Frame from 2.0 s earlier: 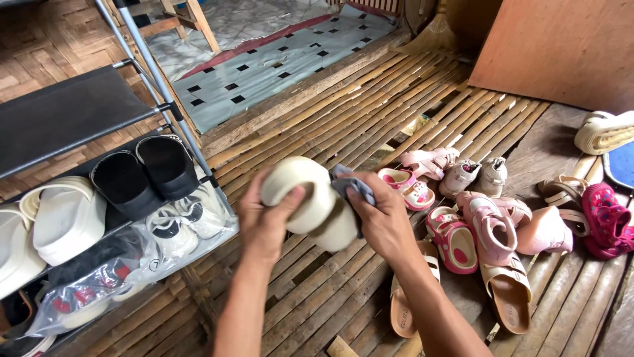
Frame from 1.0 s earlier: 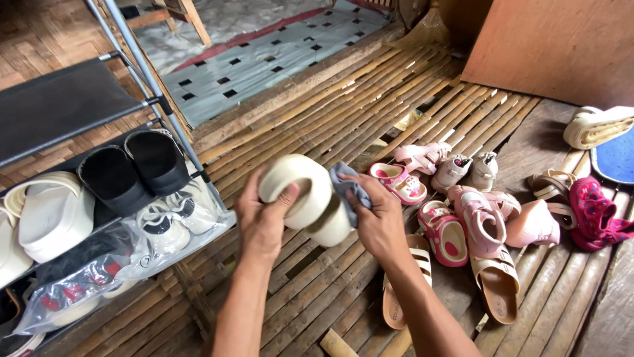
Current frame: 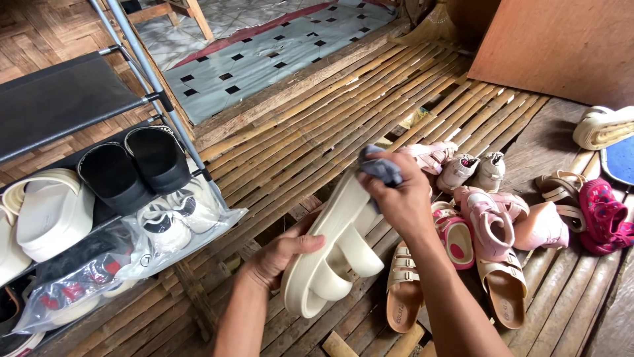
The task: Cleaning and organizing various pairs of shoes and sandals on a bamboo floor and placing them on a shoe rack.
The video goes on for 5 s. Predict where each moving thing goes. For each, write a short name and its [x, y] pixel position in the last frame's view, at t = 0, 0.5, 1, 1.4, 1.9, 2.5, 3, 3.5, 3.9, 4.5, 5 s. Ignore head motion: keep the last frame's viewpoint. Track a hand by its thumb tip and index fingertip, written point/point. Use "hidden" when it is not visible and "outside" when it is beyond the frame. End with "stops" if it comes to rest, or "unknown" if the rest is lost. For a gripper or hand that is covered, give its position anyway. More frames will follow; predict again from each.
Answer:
cream two-strap platform sandal: [329, 243] [328, 240] [332, 243] [328, 244] [323, 239] [328, 240] [346, 236] [340, 238] [335, 253] [345, 244] [348, 237]
blue-gray cleaning cloth: [379, 169] [355, 170] [357, 171] [339, 201] [336, 195] [338, 188] [394, 167] [380, 172] [387, 209] [343, 195] [359, 199]
left hand: [318, 247]/[331, 208] [322, 243]/[330, 216] [331, 248]/[330, 208] [326, 243]/[327, 213] [326, 239]/[328, 204] [335, 240]/[333, 207] [340, 257]/[340, 215] [340, 252]/[329, 212] [347, 248]/[351, 214] [358, 246]/[347, 203] [343, 242]/[339, 195]
right hand: [360, 177]/[367, 158] [345, 176]/[343, 168] [350, 178]/[346, 179] [334, 216]/[327, 211] [326, 213]/[323, 211] [337, 206]/[335, 184] [387, 164]/[382, 164] [378, 180]/[375, 168] [383, 175]/[378, 181] [354, 217]/[340, 201] [355, 215]/[352, 203]

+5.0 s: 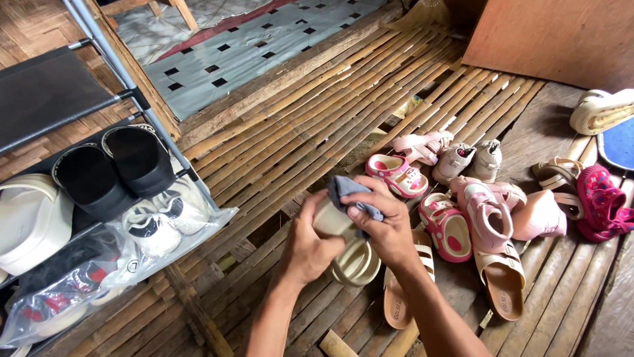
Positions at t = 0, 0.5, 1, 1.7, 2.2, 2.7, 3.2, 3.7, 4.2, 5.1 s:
cream two-strap platform sandal: [343, 236] [328, 241] [323, 245] [320, 245] [315, 214] [309, 208] [302, 201] [305, 190] [321, 186] [324, 219]
blue-gray cleaning cloth: [353, 196] [353, 218] [352, 232] [349, 223] [355, 190] [350, 192] [333, 184] [308, 175] [387, 191] [375, 172]
left hand: [337, 243]/[332, 193] [328, 239]/[314, 203] [317, 244]/[306, 209] [316, 244]/[305, 210] [306, 221]/[287, 186] [304, 215]/[281, 182] [301, 214]/[281, 180] [298, 205]/[277, 175] [304, 208]/[276, 172] [315, 255]/[305, 209]
right hand: [349, 214]/[345, 201] [346, 216]/[342, 209] [347, 229]/[340, 225] [346, 221]/[342, 212] [349, 194]/[345, 181] [348, 189]/[347, 174] [332, 189]/[326, 170] [315, 204]/[298, 172] [394, 166]/[381, 161] [362, 171]/[368, 154]

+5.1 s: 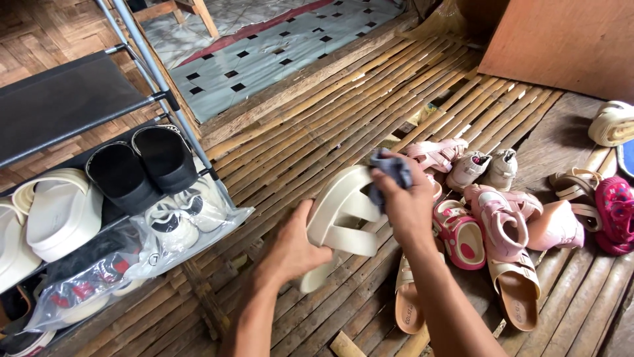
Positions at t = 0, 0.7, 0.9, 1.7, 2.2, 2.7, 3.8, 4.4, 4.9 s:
cream two-strap platform sandal: [337, 220] [346, 220] [342, 218] [344, 219] [348, 220] [344, 217] [336, 201] [344, 200] [345, 200]
blue-gray cleaning cloth: [389, 175] [388, 155] [379, 149] [380, 188] [384, 193] [387, 203] [393, 186] [378, 219] [375, 207]
left hand: [327, 255]/[318, 210] [337, 248]/[329, 213] [338, 241]/[326, 193] [337, 246]/[330, 195] [341, 246]/[339, 207] [338, 248]/[314, 194] [338, 226]/[327, 185] [341, 236]/[317, 180] [350, 229]/[327, 185]
right hand: [376, 173]/[382, 156] [375, 148]/[371, 151] [374, 156]/[389, 131] [367, 175]/[371, 172] [375, 179]/[388, 172] [382, 181]/[394, 183] [399, 194]/[391, 172] [366, 214]/[392, 193] [372, 195]/[386, 191]

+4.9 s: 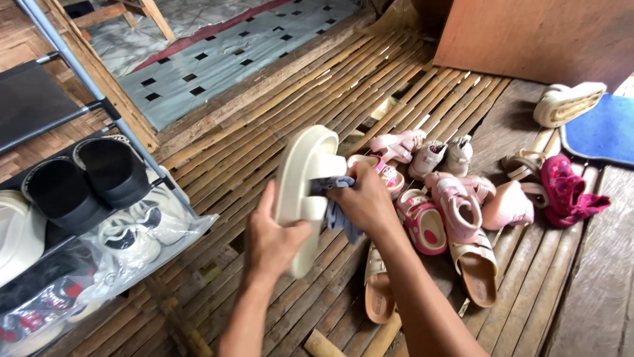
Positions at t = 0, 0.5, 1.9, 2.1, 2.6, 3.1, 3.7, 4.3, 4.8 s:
cream two-strap platform sandal: [305, 195] [293, 201] [270, 205] [285, 200] [268, 197] [271, 184] [284, 183] [278, 179] [294, 164]
blue-gray cleaning cloth: [337, 200] [339, 195] [310, 224] [296, 190] [298, 205] [320, 190] [335, 226] [313, 195] [306, 186]
left hand: [310, 223]/[287, 182] [294, 221]/[268, 185] [261, 193]/[255, 188] [283, 208]/[275, 183] [269, 205]/[251, 186] [273, 200]/[244, 169] [274, 181]/[268, 166] [274, 193]/[257, 164] [281, 185]/[282, 150]
right hand: [332, 189]/[347, 183] [346, 194]/[343, 177] [307, 224]/[301, 201] [298, 195]/[306, 173] [300, 214]/[292, 182] [319, 165]/[309, 167] [340, 217]/[310, 200] [317, 173]/[303, 170] [299, 166]/[293, 165]

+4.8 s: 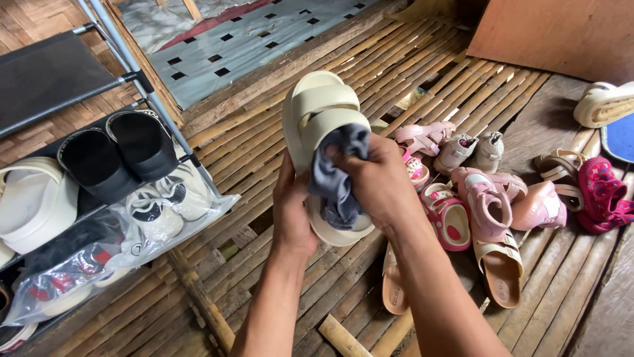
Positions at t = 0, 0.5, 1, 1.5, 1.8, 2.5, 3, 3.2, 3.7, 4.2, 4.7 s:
cream two-strap platform sandal: [325, 151] [290, 154] [285, 161] [303, 172] [297, 157] [299, 161] [312, 170] [316, 178] [312, 176] [316, 181] [293, 175]
blue-gray cleaning cloth: [337, 175] [305, 189] [288, 201] [310, 192] [312, 165] [310, 165] [307, 134] [310, 139] [317, 183] [318, 183] [306, 202]
left hand: [312, 172]/[313, 136] [259, 164]/[295, 151] [249, 172]/[288, 159] [268, 175]/[303, 165] [262, 166]/[300, 155] [269, 166]/[297, 155] [275, 177]/[303, 160] [284, 176]/[313, 164] [272, 172]/[310, 163] [289, 175]/[313, 162] [261, 172]/[293, 162]
right hand: [330, 153]/[325, 152] [319, 220]/[306, 145] [260, 239]/[290, 161] [284, 218]/[305, 160] [272, 252]/[306, 184] [275, 207]/[314, 155] [278, 188]/[308, 132] [284, 159]/[311, 141] [303, 198]/[313, 172] [297, 190]/[320, 138] [289, 225]/[299, 183]

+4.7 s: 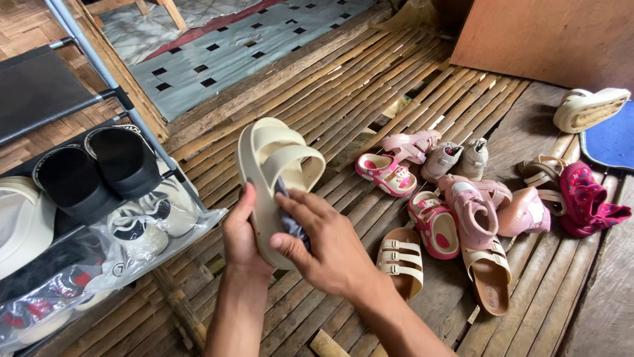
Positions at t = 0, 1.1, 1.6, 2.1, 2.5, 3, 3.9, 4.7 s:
cream two-strap platform sandal: [277, 186] [292, 206] [267, 200] [292, 211] [275, 201] [273, 207] [260, 200] [272, 196]
blue-gray cleaning cloth: [290, 216] [293, 186] [272, 230] [293, 201] [278, 205] [283, 207] [290, 260] [276, 254]
left hand: [244, 185]/[278, 174] [260, 198]/[294, 186] [233, 198]/[264, 187] [260, 204]/[285, 192] [245, 200]/[270, 183] [248, 206]/[266, 189] [222, 198]/[255, 184] [243, 193]/[277, 179]
right hand: [272, 241]/[284, 196] [289, 196]/[296, 182] [278, 255]/[269, 212] [291, 207]/[286, 181] [292, 235]/[289, 196] [302, 235]/[286, 202] [306, 272]/[281, 238] [298, 272]/[282, 234]

